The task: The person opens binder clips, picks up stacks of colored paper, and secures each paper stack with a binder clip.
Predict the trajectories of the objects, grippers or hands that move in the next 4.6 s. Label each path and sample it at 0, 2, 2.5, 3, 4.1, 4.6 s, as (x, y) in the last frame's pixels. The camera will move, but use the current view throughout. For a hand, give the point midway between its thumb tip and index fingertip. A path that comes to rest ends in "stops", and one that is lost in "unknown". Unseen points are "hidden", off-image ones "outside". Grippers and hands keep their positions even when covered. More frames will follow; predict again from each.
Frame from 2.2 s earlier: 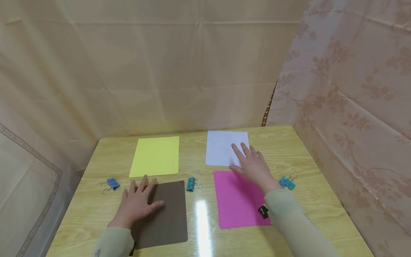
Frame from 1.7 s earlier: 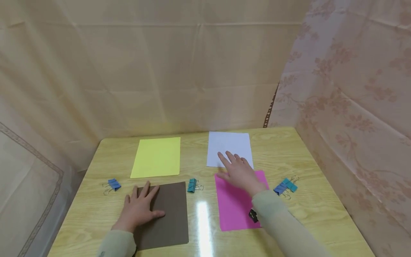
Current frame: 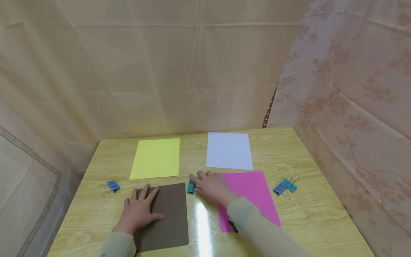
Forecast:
right hand: (192, 183) (199, 187) (200, 187) (200, 186) (201, 190) (201, 192)

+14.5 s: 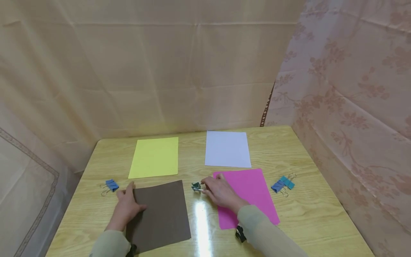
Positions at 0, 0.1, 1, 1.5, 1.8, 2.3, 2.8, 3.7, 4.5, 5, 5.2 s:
brown paper stack: (158, 215) (158, 215) (158, 215) (161, 213) (162, 211) (165, 209) (166, 209) (168, 210) stops

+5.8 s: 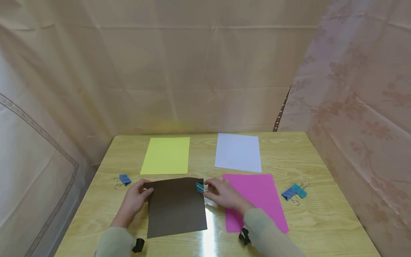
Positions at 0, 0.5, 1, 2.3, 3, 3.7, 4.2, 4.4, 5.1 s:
right hand: (205, 189) (204, 189) (204, 190) (206, 189) (209, 186) (217, 183) (223, 181) (227, 180) (241, 179)

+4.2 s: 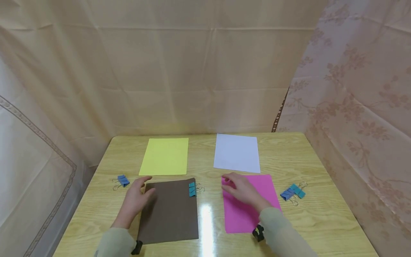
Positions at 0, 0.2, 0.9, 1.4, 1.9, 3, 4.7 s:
left hand: (152, 183) (153, 183) (153, 184) (147, 185) (140, 185) (129, 185) (118, 183)
right hand: (222, 181) (226, 181) (240, 179) (249, 179) (252, 181) (252, 185) unknown

